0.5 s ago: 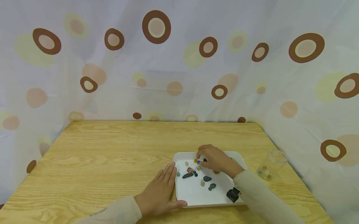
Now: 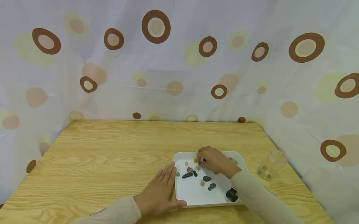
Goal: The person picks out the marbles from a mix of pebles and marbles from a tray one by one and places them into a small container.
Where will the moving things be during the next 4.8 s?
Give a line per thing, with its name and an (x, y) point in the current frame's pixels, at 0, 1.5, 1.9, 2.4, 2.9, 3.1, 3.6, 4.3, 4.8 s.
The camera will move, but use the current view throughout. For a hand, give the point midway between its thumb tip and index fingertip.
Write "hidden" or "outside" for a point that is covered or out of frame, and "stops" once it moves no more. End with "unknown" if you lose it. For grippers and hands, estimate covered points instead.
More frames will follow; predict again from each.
light blue marble: (200, 162) (260, 146) (281, 154) (281, 155) (267, 170) stops
right hand: (202, 162) (261, 147) (279, 153) (279, 154) (280, 154) (279, 155) (272, 148) (224, 150) (215, 156)

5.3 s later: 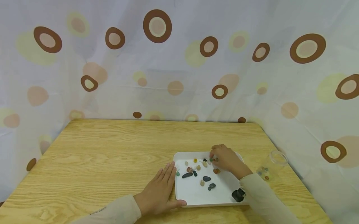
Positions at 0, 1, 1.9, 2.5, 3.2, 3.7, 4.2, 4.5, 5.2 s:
green glass marble: (211, 159) (213, 157) (251, 147) (280, 154) hidden hidden hidden hidden hidden
right hand: (214, 159) (216, 157) (253, 147) (280, 154) (279, 154) (279, 154) (268, 149) (246, 148) (223, 159)

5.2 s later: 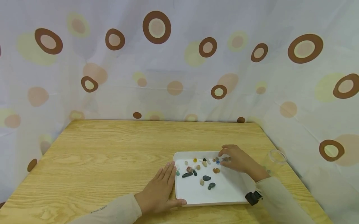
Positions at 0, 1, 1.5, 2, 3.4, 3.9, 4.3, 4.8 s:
blue glass marble: (218, 162) (218, 163) (219, 163) (221, 159) (278, 153) (269, 165) hidden hidden
right hand: (223, 158) (221, 163) (222, 163) (224, 158) (278, 153) (276, 154) (276, 154) (270, 151)

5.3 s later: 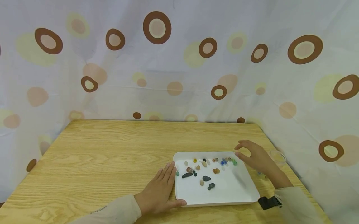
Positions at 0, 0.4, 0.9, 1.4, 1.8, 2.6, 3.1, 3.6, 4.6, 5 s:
pale amber marble: (217, 159) (217, 159) (217, 159) (217, 159) (217, 159) (218, 160) (219, 159) (235, 150) (278, 153) hidden
right hand: (237, 150) (222, 158) (221, 162) (222, 163) (223, 160) (220, 162) (221, 158) (236, 149) (276, 153) (276, 155)

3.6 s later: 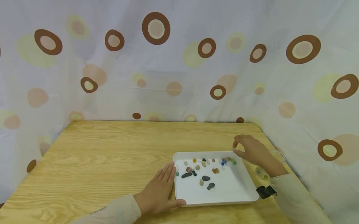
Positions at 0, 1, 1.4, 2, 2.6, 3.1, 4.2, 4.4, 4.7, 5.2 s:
pale amber marble: (234, 149) (277, 153) hidden hidden hidden hidden hidden hidden hidden hidden
right hand: (236, 149) (275, 153) (275, 154) (267, 149) (239, 148) (227, 158) (225, 162) stops

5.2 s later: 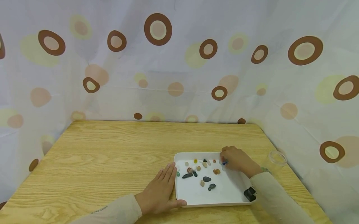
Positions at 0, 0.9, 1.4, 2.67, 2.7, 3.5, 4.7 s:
dark blue marble: (224, 163) (263, 150) (281, 155) (265, 175) (265, 175) (265, 175) hidden
right hand: (227, 162) (263, 151) (278, 155) (267, 149) (267, 149) (236, 150) (228, 162)

